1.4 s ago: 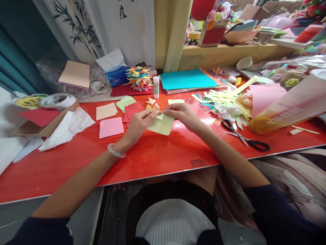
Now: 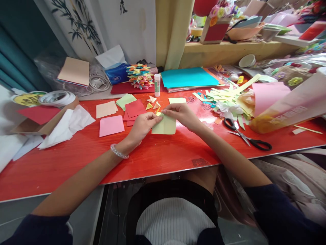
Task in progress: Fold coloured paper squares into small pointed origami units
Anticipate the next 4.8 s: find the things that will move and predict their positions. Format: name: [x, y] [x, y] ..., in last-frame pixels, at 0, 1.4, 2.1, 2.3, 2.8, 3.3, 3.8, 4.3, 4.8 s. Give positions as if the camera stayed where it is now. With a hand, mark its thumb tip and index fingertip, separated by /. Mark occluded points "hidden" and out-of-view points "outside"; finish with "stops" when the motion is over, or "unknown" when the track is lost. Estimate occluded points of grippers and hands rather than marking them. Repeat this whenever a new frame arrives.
light green paper square: [164, 124] [158, 121] [159, 122] [159, 122] [159, 122] [156, 124] [160, 125] [162, 128] [161, 130]
left hand: [164, 117]/[159, 123] [158, 111]/[158, 114] [156, 111]/[156, 115] [157, 111]/[157, 115] [158, 113]/[158, 118] [158, 112]/[157, 117] [160, 114]/[160, 118] [162, 115]/[161, 121] [162, 117]/[160, 122]
right hand: [162, 111]/[163, 116] [163, 111]/[161, 106] [160, 111]/[155, 114] [161, 111]/[157, 106] [165, 108]/[160, 116] [160, 115]/[156, 120] [160, 122]/[162, 125] [159, 124]/[165, 127] [159, 121]/[163, 130]

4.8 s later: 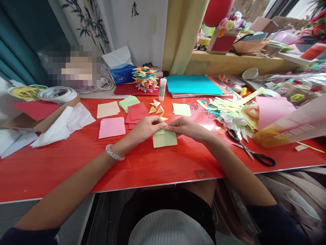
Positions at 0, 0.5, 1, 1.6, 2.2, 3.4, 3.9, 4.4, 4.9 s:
light green paper square: [165, 137] [170, 129] [173, 129] [167, 110] [166, 114] [167, 115] [167, 115] [168, 109] [167, 112]
left hand: [167, 124]/[164, 128] [164, 117]/[161, 122] [168, 119]/[167, 124] [166, 118]/[161, 120] [157, 112]/[156, 110] [165, 116]/[162, 121] [163, 115]/[162, 120] [164, 114]/[161, 124] [167, 121]/[159, 128]
right hand: [163, 128]/[167, 136] [170, 116]/[175, 123] [170, 115]/[173, 123] [165, 115]/[160, 117] [164, 120]/[165, 123] [164, 119]/[163, 123] [164, 119]/[165, 123] stops

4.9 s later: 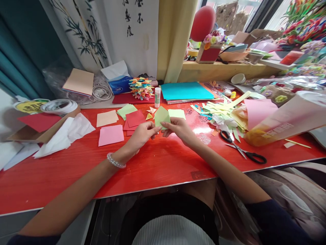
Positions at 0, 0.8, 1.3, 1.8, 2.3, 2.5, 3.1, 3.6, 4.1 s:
light green paper square: [162, 118] [160, 122] [161, 123] [162, 125] [163, 127] [162, 128] [161, 130] [163, 132] [161, 124]
left hand: [163, 126]/[156, 133] [157, 119]/[154, 126] [156, 118]/[158, 117] [154, 119]/[159, 117] [160, 122]/[160, 118] [162, 123]/[162, 121] [159, 122]/[160, 125] [163, 126]/[158, 130] [159, 120]/[155, 125]
right hand: [160, 122]/[162, 127] [162, 120]/[163, 125] [164, 119]/[163, 120] [168, 118]/[163, 116] [165, 120]/[164, 120] [164, 121]/[163, 118] [161, 122]/[163, 125] [160, 122]/[162, 129] [161, 121]/[162, 126]

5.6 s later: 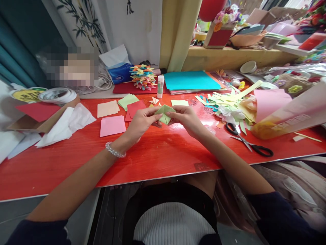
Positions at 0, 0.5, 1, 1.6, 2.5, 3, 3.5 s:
left hand: [165, 114]/[169, 110] [160, 115]/[167, 111] [160, 112]/[160, 103] [161, 114]/[166, 111] [163, 114]/[162, 118] [162, 118]/[168, 110] [157, 118]/[164, 115]
right hand: [166, 112]/[165, 115] [170, 113]/[164, 110] [164, 117]/[163, 116] [160, 117]/[163, 124] [168, 109]/[170, 113] [166, 113]/[163, 110] [166, 111]/[163, 111]

